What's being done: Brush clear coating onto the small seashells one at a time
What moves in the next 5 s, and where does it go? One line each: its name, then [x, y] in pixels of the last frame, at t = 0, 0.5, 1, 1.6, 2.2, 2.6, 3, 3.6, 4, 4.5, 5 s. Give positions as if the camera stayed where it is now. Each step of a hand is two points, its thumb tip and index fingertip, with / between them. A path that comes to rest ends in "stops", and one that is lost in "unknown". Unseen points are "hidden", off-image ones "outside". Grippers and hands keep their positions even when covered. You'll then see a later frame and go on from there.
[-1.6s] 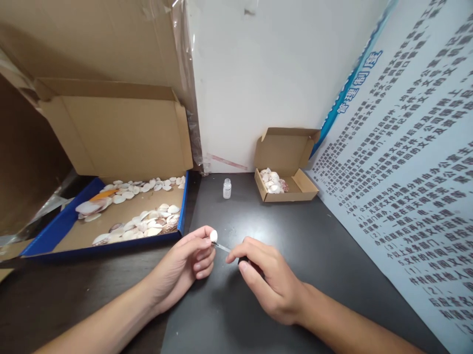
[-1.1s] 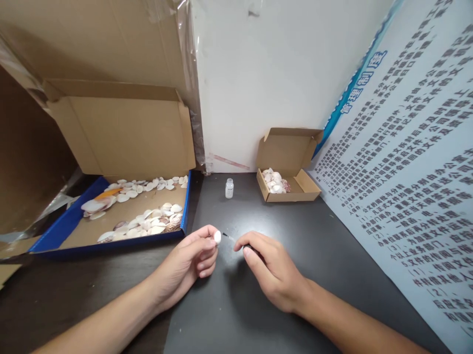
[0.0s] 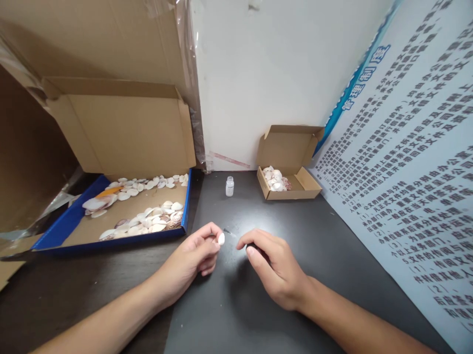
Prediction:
black-capped applicator brush: [243, 244] [247, 252] [248, 244] [248, 245] [246, 250] [246, 254] [248, 254] [244, 248] [243, 252] [242, 247] [240, 254]
right hand: [250, 251]/[239, 258] [250, 255]/[241, 263] [251, 251]/[242, 259] [251, 254]/[242, 261] [248, 256]/[239, 263] [249, 263]/[240, 269] [250, 261]/[240, 265] [246, 255]/[237, 261] [246, 257]/[236, 262] [245, 255]/[236, 261] [244, 259]/[233, 265]

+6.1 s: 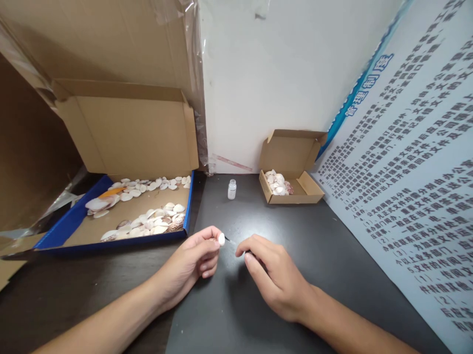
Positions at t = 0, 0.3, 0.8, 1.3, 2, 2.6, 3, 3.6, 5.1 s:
black-capped applicator brush: [243, 252] [243, 252] [247, 254] [248, 254] [243, 262] [248, 257] [251, 254] [251, 253] [247, 245]
right hand: [248, 257]/[239, 263] [250, 257]/[240, 263] [251, 257]/[241, 265] [251, 256]/[241, 264] [248, 266]/[239, 275] [253, 263]/[241, 270] [255, 259]/[244, 269] [255, 256]/[243, 264] [253, 252]/[241, 257]

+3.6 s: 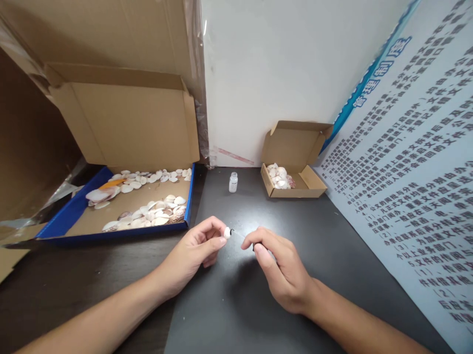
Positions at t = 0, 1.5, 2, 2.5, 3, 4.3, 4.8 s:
black-capped applicator brush: [253, 245] [249, 238] [249, 240] [249, 242] [247, 256] [252, 260] [253, 258]
right hand: [257, 248]/[245, 256] [254, 244]/[242, 249] [255, 246]/[242, 251] [256, 247]/[242, 254] [255, 254]/[241, 264] [256, 255]/[246, 270] [256, 255]/[246, 269]

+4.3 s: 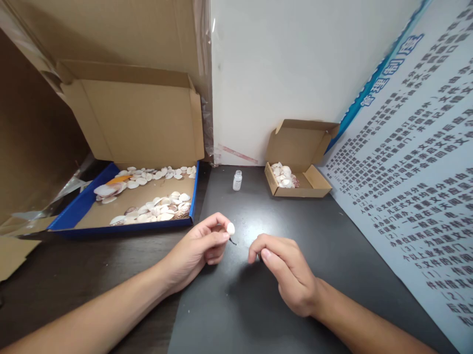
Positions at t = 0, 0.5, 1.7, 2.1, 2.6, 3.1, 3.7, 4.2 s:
black-capped applicator brush: [257, 256] [258, 253] [257, 237] [254, 251] [250, 243] [248, 248] stops
left hand: [232, 234]/[227, 234] [233, 234]/[226, 234] [232, 237]/[227, 241] [231, 234]/[227, 236] [228, 227]/[219, 235] [227, 227]/[217, 234] [173, 200]/[165, 207] [173, 202]/[169, 208]
right hand: [261, 251]/[251, 266] [261, 251]/[251, 264] [262, 243]/[251, 254] [258, 249]/[249, 262] [256, 244]/[246, 255] [254, 249]/[244, 259] [250, 252]/[243, 262] [249, 255]/[241, 263]

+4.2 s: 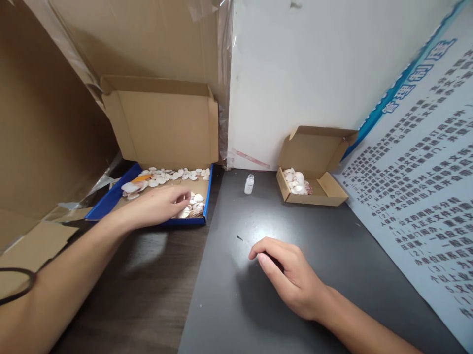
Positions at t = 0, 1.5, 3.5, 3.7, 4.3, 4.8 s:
black-capped applicator brush: [257, 252] [278, 234] hidden [294, 203] [285, 238] [290, 232]
small clear coating bottle: [249, 185] [249, 185] [253, 188] [249, 204] [254, 225] [266, 237]
left hand: [189, 202]/[185, 207] [247, 223]/[243, 225] [256, 193]/[252, 193] [253, 206]/[253, 199] [251, 227]/[255, 219] [262, 241]/[253, 236]
right hand: [261, 257]/[252, 265] [275, 244]/[266, 242] unknown

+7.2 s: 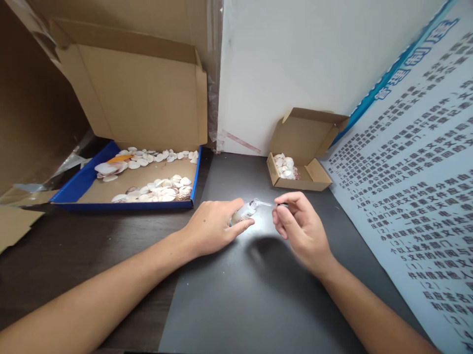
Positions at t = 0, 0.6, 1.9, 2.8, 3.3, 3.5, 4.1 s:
black-capped applicator brush: [275, 206] [279, 215] [272, 208] [285, 201] [284, 200] [274, 207] [267, 218]
small white seashell: hidden hidden hidden hidden [238, 202] [235, 212] [236, 221]
small clear coating bottle: [245, 211] [249, 213] [241, 210] [248, 163] stops
left hand: [252, 221]/[233, 223] [248, 221]/[236, 220] [239, 216]/[233, 214] [252, 170]/[246, 164] [240, 203]/[242, 196] [238, 215]/[236, 205] [249, 226]/[239, 231]
right hand: [278, 207]/[276, 205] [277, 217]/[274, 213] [276, 196]/[270, 204] [290, 190]/[282, 196] [292, 193]/[284, 197] [282, 201]/[274, 205] [276, 224]/[266, 215]

